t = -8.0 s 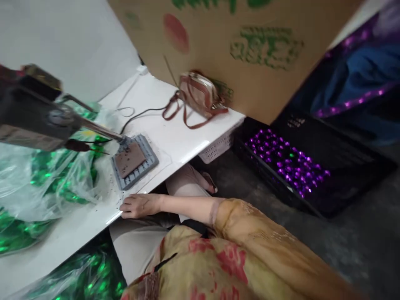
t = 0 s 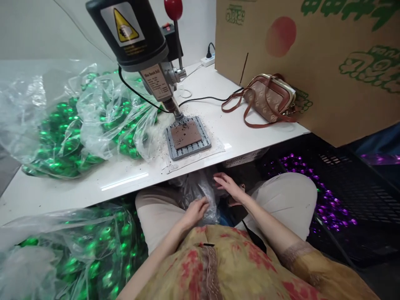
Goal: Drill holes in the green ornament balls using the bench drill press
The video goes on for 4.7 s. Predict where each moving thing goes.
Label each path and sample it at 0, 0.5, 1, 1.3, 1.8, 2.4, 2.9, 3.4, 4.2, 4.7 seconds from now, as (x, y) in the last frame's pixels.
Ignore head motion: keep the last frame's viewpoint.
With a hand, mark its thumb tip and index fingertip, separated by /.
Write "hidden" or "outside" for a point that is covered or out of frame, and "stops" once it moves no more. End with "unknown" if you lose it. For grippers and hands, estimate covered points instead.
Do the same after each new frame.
nearly empty clear plastic bag: (200, 193) (216, 195) (219, 197) (219, 201) (222, 197) (220, 197) (223, 190) (230, 188) (220, 183) (226, 185)
purple ribbon tie: hidden hidden hidden hidden (223, 183) (229, 181) (233, 181) (229, 151) (216, 154) (254, 164)
left hand: (209, 203)/(212, 208) (202, 198)/(201, 204) (211, 175)/(212, 178) (225, 185)/(225, 181) (219, 182)/(215, 183) (222, 179)/(225, 179) (226, 176)/(230, 186) (231, 163)/(217, 146) (209, 142)/(210, 149) (209, 135)/(213, 140)
right hand: (212, 181)/(211, 176) (239, 171)/(238, 169) (237, 185)/(235, 177) (225, 185)/(225, 162) (239, 161)/(237, 167) (244, 161)/(241, 167) unknown

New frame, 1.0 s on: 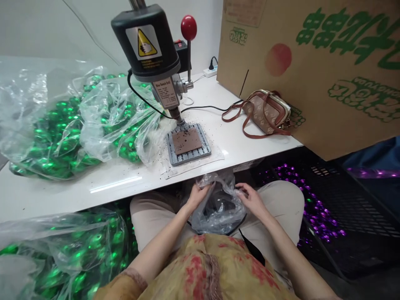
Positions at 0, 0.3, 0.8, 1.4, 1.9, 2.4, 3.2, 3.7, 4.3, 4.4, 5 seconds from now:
nearly empty clear plastic bag: (217, 205) (218, 209) (221, 205) (219, 205) (224, 198) (231, 196) (221, 191) (228, 194) (221, 194) (220, 194) (224, 193)
purple ribbon tie: hidden hidden (223, 191) (229, 189) (234, 189) (231, 160) (218, 162) (256, 174) (238, 179) (231, 181) (227, 180)
left hand: (210, 182)/(211, 185) (224, 193)/(224, 189) (220, 190)/(215, 190) (223, 186)/(225, 187) (228, 184)/(231, 195) (233, 172)/(219, 154) (212, 150)/(213, 157) (213, 144)/(216, 148) (208, 144)/(211, 147) (208, 144)/(210, 146) (221, 162)/(211, 152)
right hand: (236, 193)/(234, 185) (224, 193)/(225, 170) (239, 169)/(237, 175) (244, 170)/(241, 175) unknown

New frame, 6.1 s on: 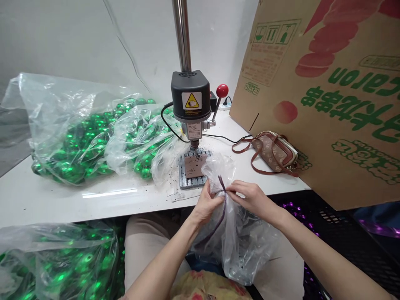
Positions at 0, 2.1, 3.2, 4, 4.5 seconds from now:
nearly empty clear plastic bag: (233, 227) (227, 228) (226, 227) (227, 228) (236, 236)
purple ribbon tie: (223, 210) (218, 207) (218, 208) (222, 200) (243, 230)
left hand: (227, 196)/(220, 179) (221, 194)/(214, 182) (224, 193)/(216, 182) (226, 197)/(218, 184) (235, 210)/(228, 205)

